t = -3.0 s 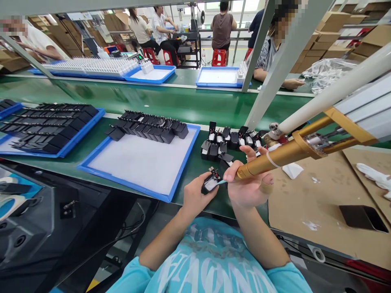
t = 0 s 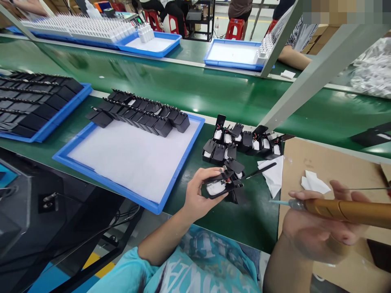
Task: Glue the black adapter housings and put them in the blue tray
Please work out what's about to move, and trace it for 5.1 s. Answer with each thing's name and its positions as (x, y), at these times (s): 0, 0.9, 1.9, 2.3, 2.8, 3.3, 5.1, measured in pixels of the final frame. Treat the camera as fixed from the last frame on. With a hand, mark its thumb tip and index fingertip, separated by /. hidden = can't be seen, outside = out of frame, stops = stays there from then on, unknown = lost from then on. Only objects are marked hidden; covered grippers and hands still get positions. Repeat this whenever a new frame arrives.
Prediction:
gold glue dispenser: (364, 213) outside outside outside outside outside (348, 165)
black adapter housing: (217, 186) (204, 193) (205, 200) (208, 197) (208, 202) (209, 195) (207, 194)
left hand: (227, 194)/(219, 175) (213, 199)/(217, 184) (213, 199)/(216, 192) (211, 200)/(210, 185) (204, 184)/(221, 180) (203, 178)/(214, 179) unknown
right hand: (344, 230)/(353, 193) (342, 231)/(354, 196) (344, 234)/(357, 199) (343, 233)/(354, 198) (337, 229)/(358, 196) (328, 217)/(349, 192) (296, 197)/(314, 176)

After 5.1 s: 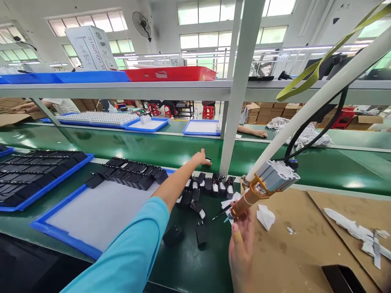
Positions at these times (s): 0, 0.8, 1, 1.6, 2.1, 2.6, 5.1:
black adapter housing: (173, 236) (173, 236) (173, 236) (174, 234) (167, 241) (153, 181) (151, 183)
black adapter housing: hidden (145, 233) (154, 231) (159, 222) stops

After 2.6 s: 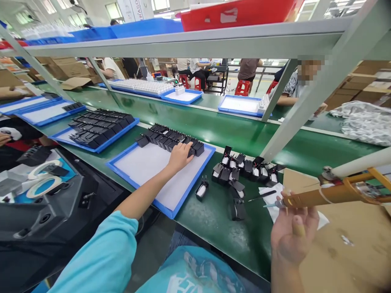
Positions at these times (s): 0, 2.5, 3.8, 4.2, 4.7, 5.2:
gold glue dispenser: (339, 194) (331, 194) (336, 191) (334, 192) (334, 228) (310, 200)
black adapter housing: (202, 190) (202, 190) (211, 202) (212, 200) (214, 206) (212, 216)
left hand: (192, 155)/(192, 144) (253, 257)/(260, 248) (217, 210)/(218, 183) (208, 193)/(212, 192) (215, 211)/(214, 197) (216, 220)/(215, 208)
right hand: (294, 213)/(310, 197) (296, 211)/(308, 196) (299, 216)/(306, 197) (303, 219)/(308, 201) (295, 243)/(282, 202) (277, 216)/(262, 183)

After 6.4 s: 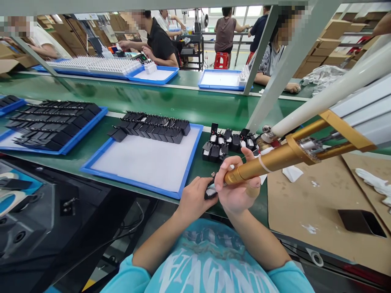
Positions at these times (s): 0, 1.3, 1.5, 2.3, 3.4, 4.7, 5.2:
gold glue dispenser: (287, 154) (308, 159) (316, 161) (318, 163) (329, 166) (310, 157) (305, 157)
black adapter housing: (211, 190) (208, 185) (208, 185) (215, 185) (171, 160) stops
black adapter housing: (232, 180) (232, 180) (232, 180) (232, 180) (233, 179) (223, 190) (221, 189)
left hand: (217, 191)/(214, 185) (208, 179)/(212, 173) (212, 185)/(214, 178) (213, 182)/(211, 167) (238, 189)/(232, 168) (226, 196)/(223, 188) (225, 195)/(222, 186)
right hand: (259, 177)/(244, 151) (289, 177)/(272, 156) (298, 179)/(280, 158) (305, 181)/(286, 165) (310, 189)/(292, 173) (286, 174)/(268, 163) (284, 175)/(267, 152)

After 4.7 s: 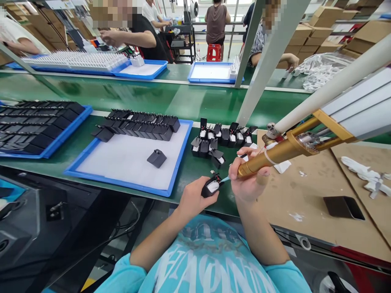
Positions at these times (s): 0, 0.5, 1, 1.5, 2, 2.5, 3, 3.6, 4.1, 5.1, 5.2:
gold glue dispenser: (290, 148) (284, 149) (280, 151) (280, 148) (287, 149) (290, 149) (290, 147) (290, 150) (288, 152) (282, 153) (286, 150)
black adapter housing: (157, 158) (157, 158) (157, 158) (157, 158) (157, 158) (157, 158) (157, 158) (153, 158) (149, 165) (104, 133) (103, 133)
black adapter housing: (211, 186) (211, 184) (213, 185) (207, 181) (202, 176) (208, 181) (209, 182) (163, 161) (166, 163) (121, 133) (118, 134)
left hand: (215, 191)/(212, 184) (215, 190)/(211, 181) (218, 189)/(216, 176) (211, 187)/(209, 173) (207, 175)/(210, 168) (214, 182)/(211, 175) (214, 187)/(214, 173) (167, 162)/(162, 152) (138, 156)/(159, 145) (126, 133)/(118, 124) (127, 136)/(115, 124)
right hand: (266, 167)/(251, 157) (264, 168)/(249, 145) (256, 171)/(240, 158) (262, 167)/(246, 147) (272, 165)/(257, 150) (273, 164)/(261, 151) (274, 165)/(260, 151) (277, 167)/(263, 149) (279, 166)/(268, 146) (277, 162)/(270, 145) (276, 164)/(268, 145)

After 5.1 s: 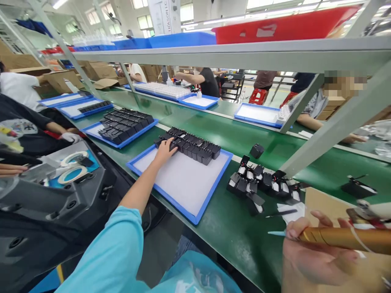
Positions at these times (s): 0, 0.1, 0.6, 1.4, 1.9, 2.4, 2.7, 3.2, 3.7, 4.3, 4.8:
gold glue dispenser: (364, 239) (371, 238) (382, 241) (366, 240) (374, 236) (361, 229) (356, 223) (360, 227) (354, 225) (353, 224) (374, 233)
black adapter housing: (257, 151) (257, 151) (257, 151) (255, 140) (242, 221) (246, 222) (241, 222) (241, 226) (241, 225) (241, 224) (241, 217)
left hand: (176, 148)/(173, 138) (176, 149)/(171, 138) (171, 146)/(162, 133) (238, 146)/(235, 134) (233, 234)/(251, 216) (231, 213)/(236, 206) (238, 226)/(238, 211) (242, 233)/(243, 218) (242, 231)/(243, 215) (242, 232)/(244, 213) (244, 221)/(248, 211)
right hand: (356, 249)/(339, 218) (355, 251)/(338, 219) (358, 253)/(338, 219) (351, 251)/(329, 225) (353, 253)/(335, 225) (334, 241)/(318, 211) (330, 237)/(311, 202) (328, 238)/(301, 214) (325, 238)/(302, 202) (327, 238)/(299, 202) (350, 249)/(320, 210)

